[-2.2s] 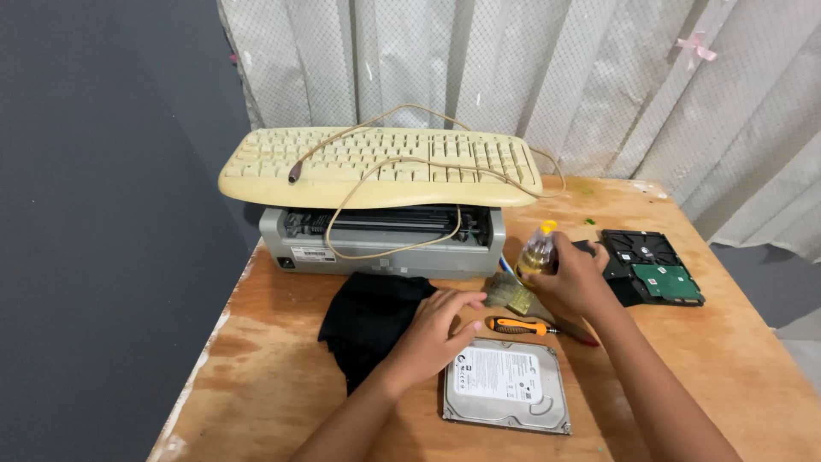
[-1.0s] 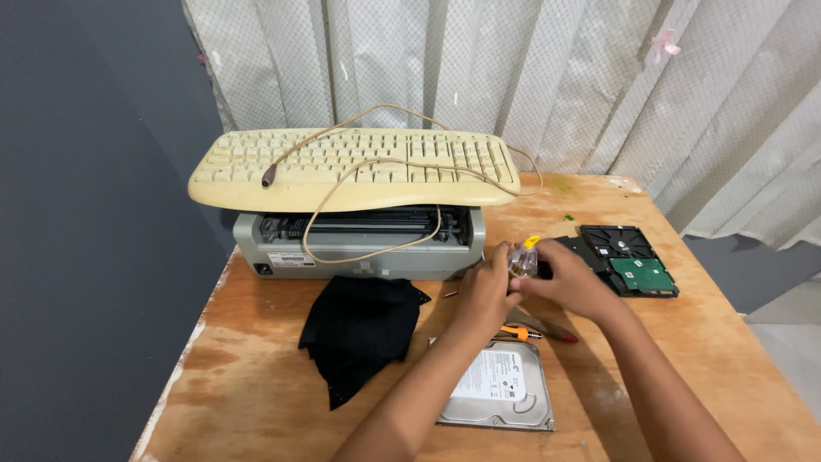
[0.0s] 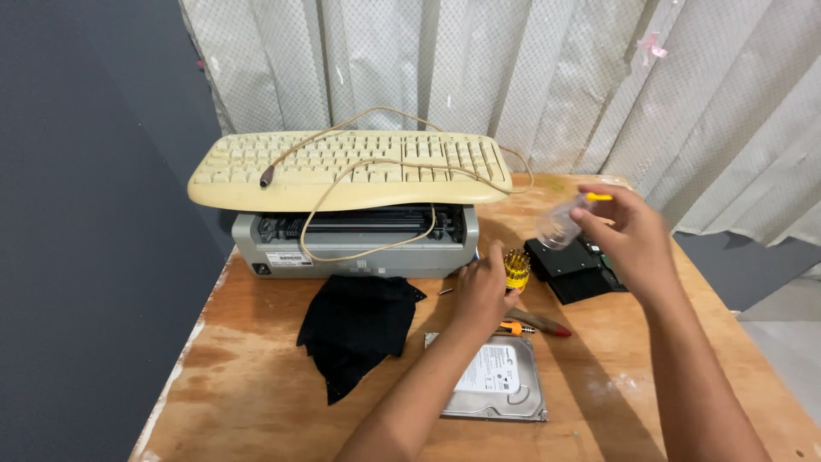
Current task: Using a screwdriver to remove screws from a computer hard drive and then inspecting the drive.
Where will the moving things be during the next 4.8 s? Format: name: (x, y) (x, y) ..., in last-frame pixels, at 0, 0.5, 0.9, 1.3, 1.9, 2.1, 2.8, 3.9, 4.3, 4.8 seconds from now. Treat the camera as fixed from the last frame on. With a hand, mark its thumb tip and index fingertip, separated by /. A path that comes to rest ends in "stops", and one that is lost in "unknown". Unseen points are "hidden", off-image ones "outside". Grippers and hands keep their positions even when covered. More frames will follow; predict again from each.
clear plastic cap with yellow loop: (563, 223) (590, 308) (585, 319) (578, 314) stops
orange and black screwdriver: (511, 327) (511, 327) (511, 327) (511, 327) (511, 327) (511, 327) (511, 327) (477, 322) (552, 242) (535, 264)
small metal screwdriver bit: hidden hidden hidden hidden hidden hidden (508, 252) (458, 254) (457, 237) (480, 251)
left hand: (516, 292)/(501, 247) (514, 293)/(503, 248) (508, 294)/(505, 249) (510, 282)/(491, 233) (501, 277)/(489, 230) (501, 278)/(487, 231) (502, 279)/(489, 232) (463, 260)/(468, 250) (458, 243)/(455, 234) (484, 253)/(480, 244)
right hand: (571, 213)/(582, 180) (598, 303)/(598, 290) (594, 315)/(587, 300) (531, 268)/(532, 253) (523, 264)/(524, 257) (519, 260)/(522, 255) (517, 258)/(521, 254) (490, 333)/(479, 315) (554, 254)/(561, 233) (544, 277)/(547, 254)

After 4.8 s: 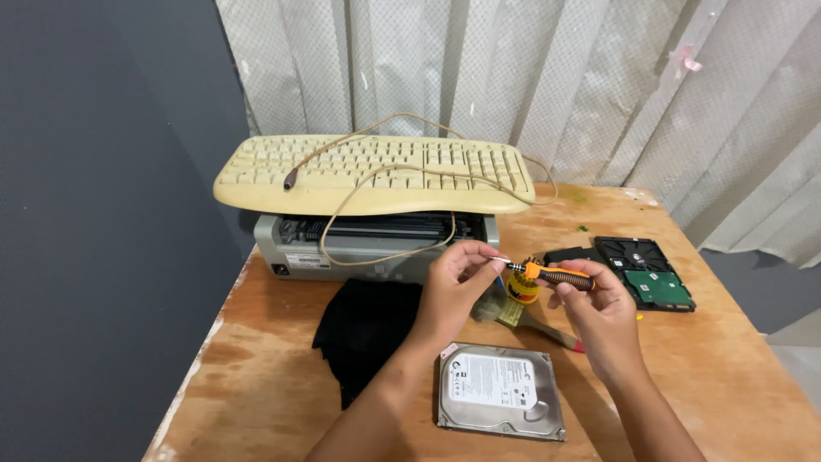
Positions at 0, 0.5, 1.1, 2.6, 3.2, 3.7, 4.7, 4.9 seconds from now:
orange and black screwdriver: (555, 276) (548, 278) (547, 287) (546, 291) (548, 292) (560, 276) (516, 304) (513, 307)
small metal screwdriver bit: (499, 261) (494, 267) (497, 279) (496, 282) (502, 285) (524, 280) (499, 346) (497, 347)
left hand: (503, 262)/(499, 254) (497, 271)/(495, 263) (499, 285)/(498, 277) (499, 287)/(499, 271) (493, 286)/(496, 281) (520, 335)/(501, 263) (465, 433)/(481, 350) (466, 435)/(482, 350)
right hand: (563, 290)/(567, 267) (558, 291)/(561, 269) (555, 300)/(557, 274) (551, 309)/(556, 282) (554, 309)/(559, 281) (568, 283)/(564, 270) (515, 326)/(533, 283) (511, 331)/(528, 287)

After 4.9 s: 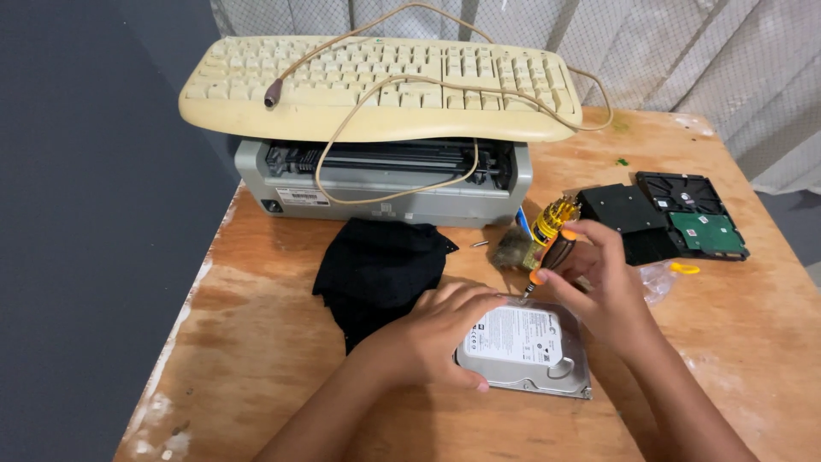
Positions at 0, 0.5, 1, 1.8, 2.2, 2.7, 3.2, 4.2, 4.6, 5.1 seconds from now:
orange and black screwdriver: (553, 257) (547, 267) (551, 269) (554, 268) (541, 259) (543, 265) (551, 274) (542, 267) stops
right hand: (541, 281)/(567, 230) (548, 287)/(557, 248) (545, 289)/(547, 245) (545, 272)/(571, 238) (542, 264)/(537, 231) (553, 272)/(553, 239) (553, 262)/(565, 246) (546, 269)/(546, 236) (542, 272)/(553, 234) (541, 267)/(555, 246)

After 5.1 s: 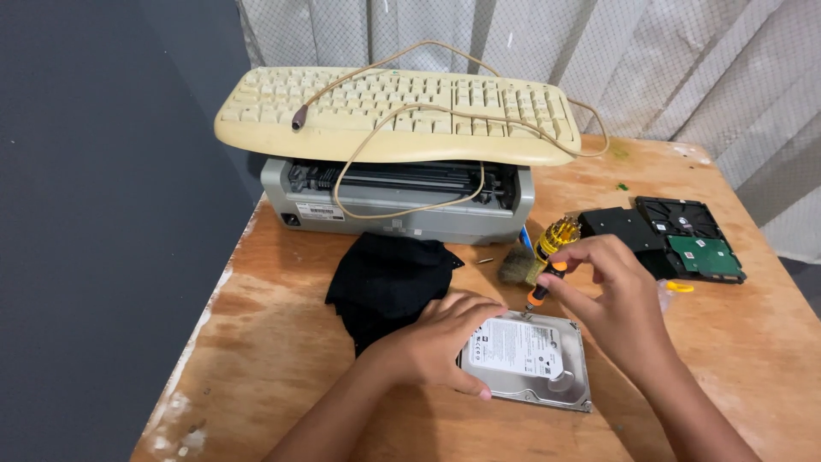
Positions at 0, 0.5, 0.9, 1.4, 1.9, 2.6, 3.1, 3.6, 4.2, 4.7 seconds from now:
orange and black screwdriver: (545, 284) (568, 293) (546, 281) (546, 280) (550, 284) (549, 284) (549, 277) stops
left hand: (488, 402)/(506, 309) (488, 402)/(506, 309) (487, 399)/(505, 308) (487, 400)/(506, 308) (488, 402)/(507, 308) (489, 402)/(506, 309) (506, 360)/(508, 303) (525, 308)/(523, 306) stops
right hand: (542, 281)/(555, 262) (548, 278)/(557, 257) (553, 280)/(551, 259) (563, 276)/(548, 265) (561, 273)/(543, 265) (544, 282)/(560, 263) (547, 287)/(562, 241) (547, 277)/(555, 236) (553, 270)/(551, 243) (560, 277)/(554, 248)

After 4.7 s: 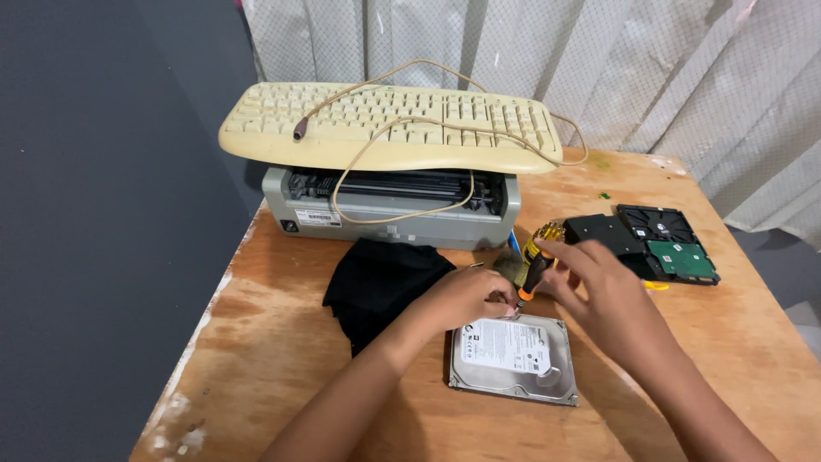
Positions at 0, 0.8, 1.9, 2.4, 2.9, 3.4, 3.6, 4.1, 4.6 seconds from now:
orange and black screwdriver: (535, 275) (547, 277) (640, 291) (574, 270) (569, 272) (561, 271) (561, 271) (552, 273) (550, 268)
small metal screwdriver bit: hidden hidden (589, 313) (541, 299) (538, 300) stops
left hand: (514, 311)/(512, 308) (521, 304)/(513, 299) (491, 404)/(493, 308) (528, 370)/(533, 315) (527, 373)/(532, 320) stops
right hand: (546, 277)/(540, 250) (543, 283)/(545, 249) (652, 301)/(666, 265) (575, 277)/(584, 248) (571, 277)/(581, 250) (552, 271)/(574, 248) (560, 269)/(569, 247) (563, 277)/(555, 251) (560, 267)/(558, 246)

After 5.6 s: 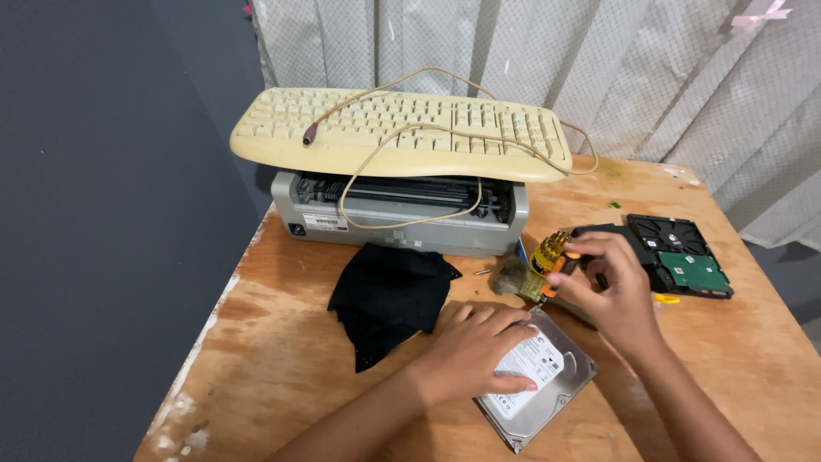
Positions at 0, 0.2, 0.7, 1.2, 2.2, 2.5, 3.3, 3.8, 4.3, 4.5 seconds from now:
orange and black screwdriver: (559, 275) (555, 275) (568, 284) (558, 287) (474, 281) (467, 270) (565, 266) (560, 271) (560, 278) (558, 279)
left hand: (533, 387)/(536, 331) (533, 388)/(537, 331) (533, 388)/(536, 331) (532, 388)/(536, 330) (541, 363)/(537, 338) (535, 353)/(521, 345) (520, 358)/(517, 327) (519, 360)/(513, 325) (473, 381)/(463, 360) (472, 381)/(463, 360)
right hand: (551, 279)/(568, 249) (563, 276)/(560, 247) (564, 274)/(578, 267) (573, 281)/(558, 266) (489, 280)/(490, 274) (478, 282)/(482, 261) (557, 284)/(574, 241) (551, 293)/(571, 247) (548, 295)/(572, 255) (558, 290)/(564, 257)

